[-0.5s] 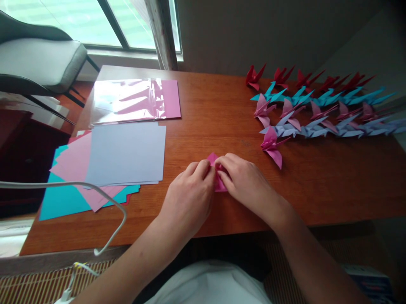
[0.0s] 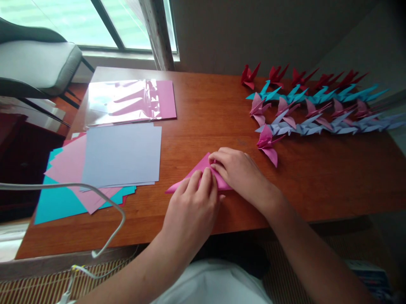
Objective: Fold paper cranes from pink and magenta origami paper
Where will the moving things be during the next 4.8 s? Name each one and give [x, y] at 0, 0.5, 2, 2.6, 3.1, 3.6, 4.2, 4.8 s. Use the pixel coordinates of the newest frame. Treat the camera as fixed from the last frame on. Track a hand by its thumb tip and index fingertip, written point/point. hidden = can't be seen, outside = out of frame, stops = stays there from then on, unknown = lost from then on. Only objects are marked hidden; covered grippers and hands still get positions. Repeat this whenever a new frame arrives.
magenta origami paper sheet: [213, 176] [207, 173] [207, 175] [204, 177] [205, 178] [206, 178] [204, 177] [208, 177]
left hand: [218, 194]/[215, 180] [228, 213]/[216, 182] [234, 232]/[215, 191] [233, 231]/[218, 195] [232, 237]/[216, 194] [232, 247]/[218, 193] [231, 246]/[223, 195] [231, 237]/[214, 191]
right hand: [214, 163]/[210, 165] [213, 163]/[210, 165] [214, 167]/[212, 168] [217, 172]/[207, 160] [217, 171]/[208, 159] [217, 171]/[208, 160] [213, 173]/[207, 159] [219, 184]/[216, 170]

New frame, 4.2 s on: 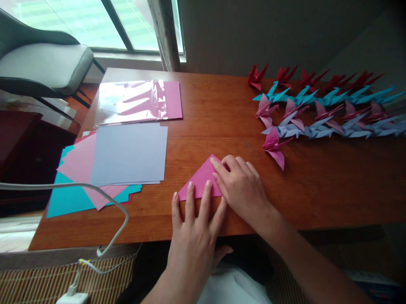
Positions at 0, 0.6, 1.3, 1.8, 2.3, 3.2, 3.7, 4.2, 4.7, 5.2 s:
magenta origami paper sheet: [209, 177] [213, 177] [216, 178] [212, 177] [211, 180] [217, 180] [221, 180] [221, 183] [223, 182] [228, 185]
left hand: [234, 248]/[228, 197] [234, 239]/[219, 192] [232, 236]/[220, 192] [227, 231]/[221, 192] [196, 234]/[185, 197] [205, 234]/[200, 198] [202, 211]/[202, 194] [216, 190]/[215, 190] [217, 187]/[210, 190] [222, 192]/[221, 192]
right hand: [218, 173]/[212, 159] [224, 185]/[221, 171] [265, 187]/[258, 167] [221, 184]/[214, 171] [221, 183]/[214, 171] [228, 180]/[225, 161] [236, 183]/[232, 178] [247, 178]/[244, 185] [241, 182]/[241, 166] [257, 177]/[255, 176]

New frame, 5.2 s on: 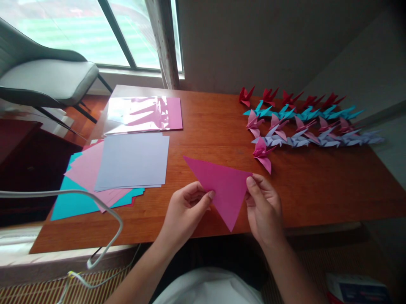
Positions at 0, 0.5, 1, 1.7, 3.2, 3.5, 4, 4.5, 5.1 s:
magenta origami paper sheet: [223, 187] [225, 191] [225, 194] [225, 186] [235, 170] [236, 170] [223, 178] [208, 190] [213, 191]
left hand: [218, 192]/[217, 193] [200, 176]/[201, 187] [186, 169]/[193, 174] [218, 189]/[215, 205] [241, 221]/[239, 235] [240, 221]/[238, 236] [211, 179]/[209, 167] [198, 174]/[206, 166] [206, 181]/[209, 173]
right hand: [248, 179]/[246, 179] [228, 197]/[222, 195] [230, 202]/[222, 200] [229, 193]/[223, 191] [240, 182]/[238, 194] [241, 182]/[240, 194] [225, 194]/[222, 190] [216, 212]/[214, 182] [230, 197]/[223, 189]

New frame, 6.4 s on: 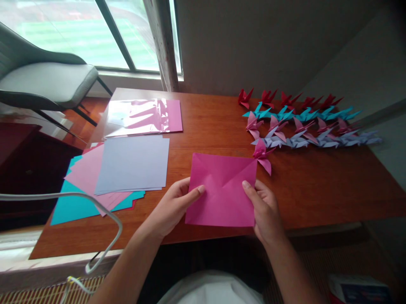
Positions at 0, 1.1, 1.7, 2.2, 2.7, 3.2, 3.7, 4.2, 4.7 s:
magenta origami paper sheet: [222, 189] [229, 201] [225, 188] [226, 182] [217, 186] [220, 191] [221, 191] [224, 194] [225, 193]
left hand: [209, 189]/[212, 185] [193, 193]/[201, 187] [201, 203]/[204, 189] [198, 195]/[200, 195] [200, 185]/[192, 165] [202, 185]/[200, 193] stops
right hand: [243, 182]/[236, 183] [254, 194]/[246, 187] [251, 198]/[244, 197] [249, 196]/[246, 201] [239, 199]/[235, 192] [243, 182]/[243, 180] [247, 181]/[245, 180] [250, 180]/[248, 179] [252, 181]/[251, 179]

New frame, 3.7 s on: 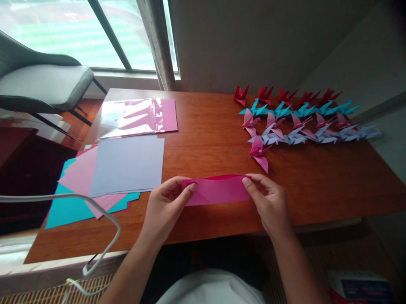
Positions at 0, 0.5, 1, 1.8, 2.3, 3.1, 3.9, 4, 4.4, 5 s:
left hand: [199, 185]/[196, 190] [198, 186]/[195, 190] [198, 186]/[194, 190] [198, 188]/[195, 190] [197, 187]/[195, 192] [196, 187]/[196, 189] [192, 184]/[189, 184] [193, 184]/[190, 184] [189, 183]/[190, 184] [189, 179]/[188, 185]
right hand: [243, 179]/[241, 179] [246, 179]/[244, 178] [248, 180]/[248, 178] [249, 181]/[250, 179] [250, 181]/[251, 179] [249, 183]/[251, 180] [243, 183]/[244, 181] [241, 182]/[241, 181] [238, 178]/[237, 180] [234, 179]/[233, 182]

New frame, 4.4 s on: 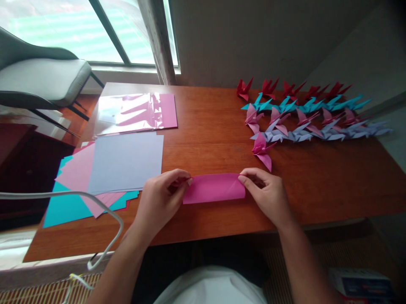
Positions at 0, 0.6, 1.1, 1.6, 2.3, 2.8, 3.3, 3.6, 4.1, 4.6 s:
magenta origami paper sheet: [215, 187] [214, 188] [213, 189] [214, 190] [217, 191] [218, 194] stops
left hand: [190, 182]/[190, 183] [189, 178]/[188, 183] [188, 178]/[188, 184] [189, 179]/[188, 184] [189, 184]/[186, 187] stops
right hand: [240, 176]/[239, 179] [236, 177]/[235, 180] [236, 179]/[236, 182] [237, 179]/[236, 182] [244, 182]/[245, 182] [247, 185]/[248, 183] [248, 184]/[249, 182] stops

